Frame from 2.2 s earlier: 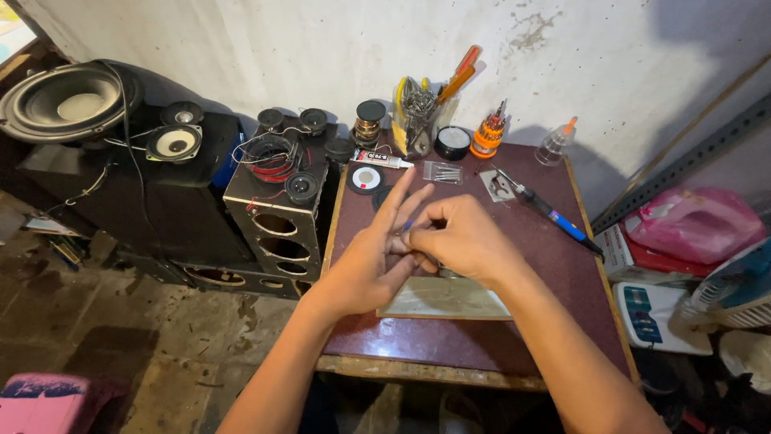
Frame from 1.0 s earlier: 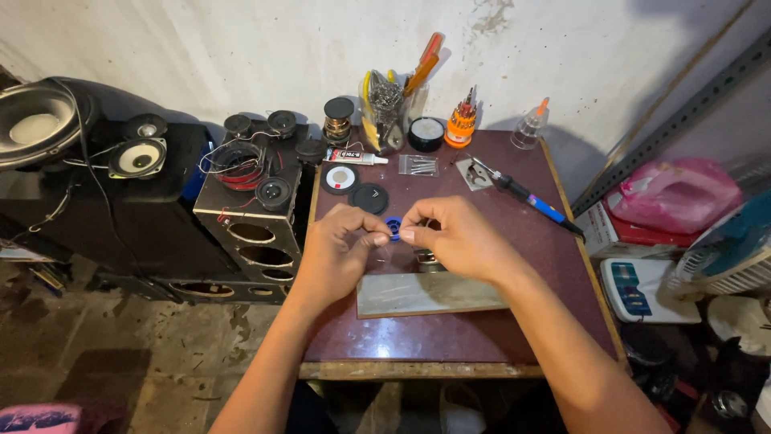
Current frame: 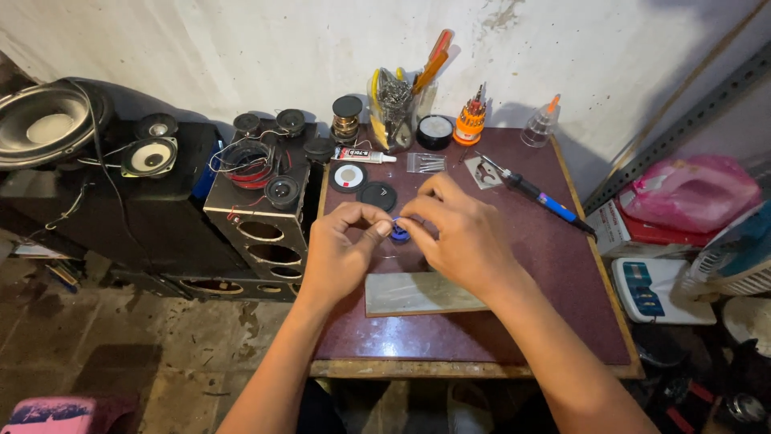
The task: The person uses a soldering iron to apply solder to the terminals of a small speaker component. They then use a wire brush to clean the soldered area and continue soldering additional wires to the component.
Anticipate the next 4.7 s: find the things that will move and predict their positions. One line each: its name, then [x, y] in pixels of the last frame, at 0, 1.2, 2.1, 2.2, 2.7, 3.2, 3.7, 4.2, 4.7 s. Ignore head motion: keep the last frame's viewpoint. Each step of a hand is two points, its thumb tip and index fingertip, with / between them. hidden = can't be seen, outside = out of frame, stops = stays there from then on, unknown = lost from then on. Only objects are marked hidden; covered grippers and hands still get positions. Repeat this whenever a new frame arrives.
blue soldering iron: [537, 195] [536, 188] [575, 186] [580, 193] [560, 238] [552, 240] [547, 240] stops
left hand: [388, 223]/[390, 223] [406, 229]/[406, 230] [421, 247]/[418, 244] [421, 249]/[417, 245] [426, 251]/[428, 249] stops
right hand: [408, 222]/[407, 218] [539, 178]/[518, 195] [567, 173]/[566, 197] [568, 179]/[564, 200] [547, 228]/[526, 236] [536, 229]/[519, 238] [529, 229]/[515, 238] [524, 234]/[512, 241] [521, 234]/[511, 241]

